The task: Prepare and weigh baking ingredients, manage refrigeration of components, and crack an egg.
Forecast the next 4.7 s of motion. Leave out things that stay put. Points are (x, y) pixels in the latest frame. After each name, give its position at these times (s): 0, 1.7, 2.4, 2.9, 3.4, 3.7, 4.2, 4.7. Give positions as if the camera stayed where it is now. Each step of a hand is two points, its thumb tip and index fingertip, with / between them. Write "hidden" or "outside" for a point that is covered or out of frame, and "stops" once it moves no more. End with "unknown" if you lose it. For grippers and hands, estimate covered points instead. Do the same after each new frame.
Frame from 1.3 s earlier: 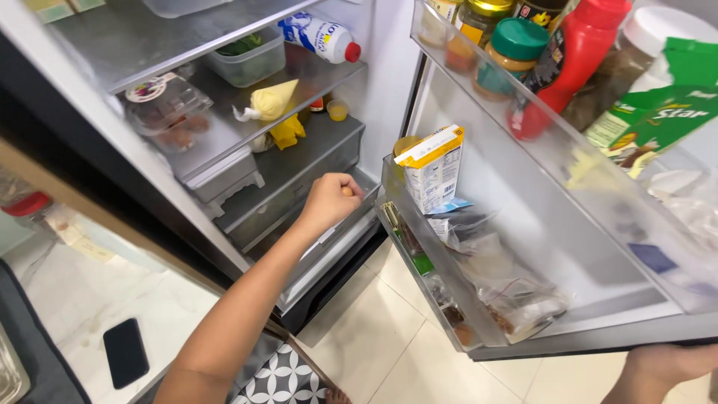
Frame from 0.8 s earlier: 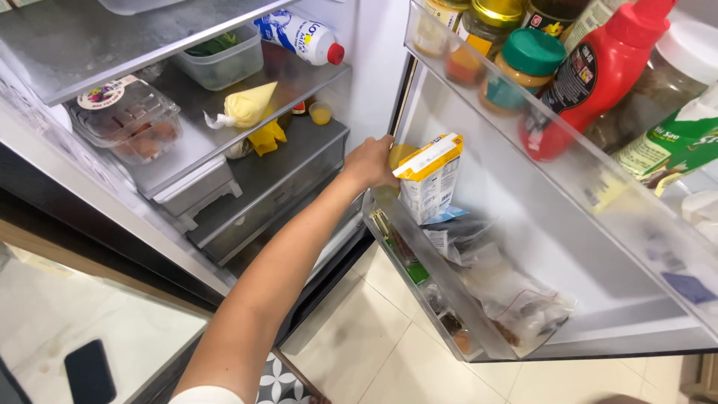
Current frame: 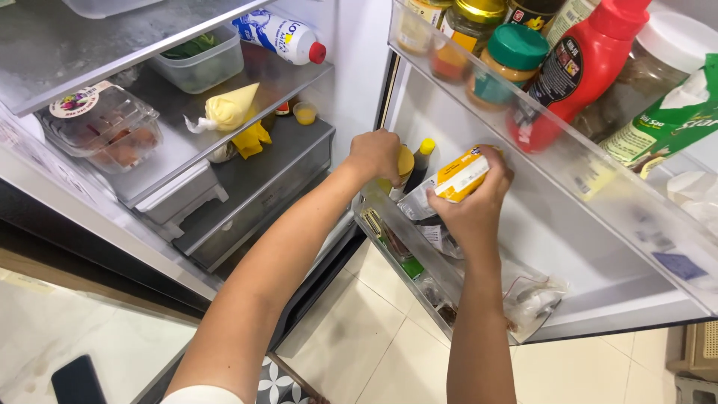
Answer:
glass jar of egg whites: (383, 183) outside hidden hidden hidden hidden hidden hidden
gold jar lid: (401, 160) outside hidden hidden hidden hidden hidden hidden
left hand: (396, 189)/(389, 157) outside unknown

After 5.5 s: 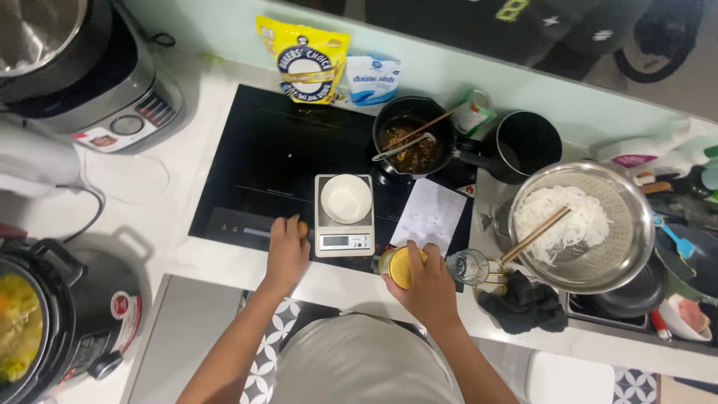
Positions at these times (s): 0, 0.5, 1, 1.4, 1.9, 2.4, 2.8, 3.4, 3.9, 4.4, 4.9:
glass jar of egg whites: (392, 265) (390, 271) (391, 269) (391, 266) (394, 264) (386, 287) (394, 310) (392, 291) (409, 264) stops
gold jar lid: (406, 267) (398, 269) (398, 267) (393, 259) (402, 255) (407, 269) (436, 276) (491, 263) (570, 321) (567, 325) (568, 301)
brown egg: (302, 228) (289, 237) (292, 236) (292, 236) (292, 236) (292, 236) (292, 236) (292, 236) (292, 236) (294, 238) (338, 235)
left hand: (304, 241)/(297, 215) (307, 247)/(284, 213) (308, 249)/(281, 213) (313, 259)/(292, 222) (407, 298)/(402, 249) (388, 328)/(412, 286) (376, 348)/(416, 303) (355, 323)/(401, 291) (336, 272)/(333, 251) (285, 249)/(280, 233) (330, 254)/(335, 230)
right hand: (385, 278)/(409, 241) (390, 275)/(417, 246) (394, 270)/(423, 243) (396, 266)/(426, 240) (384, 275)/(418, 244) (386, 310)/(404, 257) (424, 358)/(389, 326) (446, 327)/(425, 306) (547, 332)/(588, 343) (546, 335)/(600, 334) (533, 350)/(543, 357)

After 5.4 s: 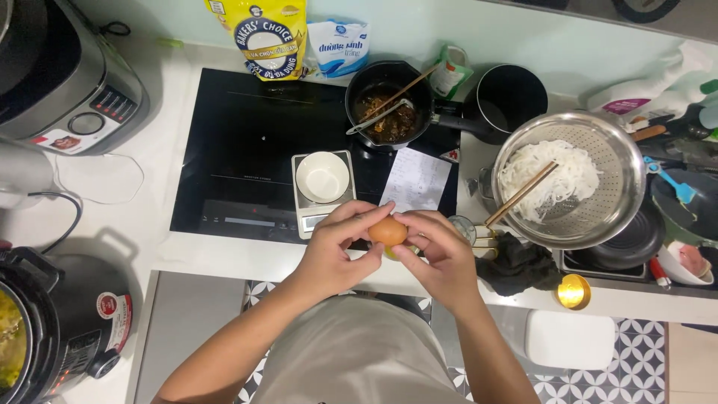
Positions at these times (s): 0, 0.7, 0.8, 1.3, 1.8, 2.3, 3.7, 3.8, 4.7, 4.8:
brown egg: (388, 231) (406, 213) (409, 214) (425, 215) (431, 211) (427, 216) (436, 216) (439, 213) (428, 213) (426, 213)
left hand: (380, 250)/(394, 207) (400, 231)/(410, 200) (407, 233)/(412, 203) (418, 234)/(422, 214) (416, 233)/(417, 212) (408, 239)/(410, 223) (396, 241)/(402, 215) (393, 242)/(407, 206) (389, 244)/(391, 220) (389, 245)/(391, 221)
right hand: (395, 251)/(397, 216) (407, 237)/(409, 209) (412, 239)/(413, 212) (423, 236)/(425, 216) (416, 235)/(417, 215) (409, 239)/(413, 220) (421, 239)/(419, 222) (421, 238)/(419, 222) (412, 240)/(415, 219) (411, 241)/(414, 219)

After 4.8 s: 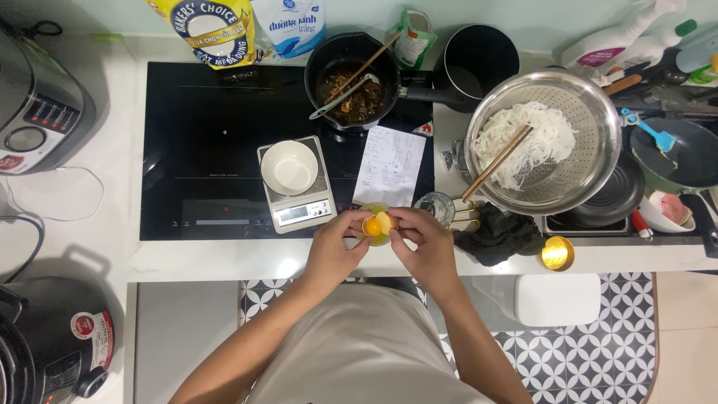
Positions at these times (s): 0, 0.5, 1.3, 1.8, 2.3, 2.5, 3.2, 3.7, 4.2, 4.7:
brown egg: (377, 224) (375, 224) (392, 219) (387, 226) (381, 229) (379, 228) (391, 228) (391, 228) (388, 228) (380, 236)
left hand: (371, 239)/(369, 214) (369, 237)/(367, 211) (369, 253)/(394, 221) (370, 245)/(372, 220) (376, 244)/(373, 220) (377, 242)/(373, 218) (378, 250)/(395, 221) (378, 248)/(377, 222) (379, 247)/(375, 222) (377, 249)/(372, 227)
right hand: (392, 233)/(391, 210) (391, 234)/(391, 212) (396, 233)/(394, 216) (397, 234)/(398, 216) (391, 240)/(393, 216) (390, 240)/(392, 218) (398, 238)/(399, 219) (401, 237)/(404, 218) (396, 241)/(401, 218) (394, 250)/(398, 229)

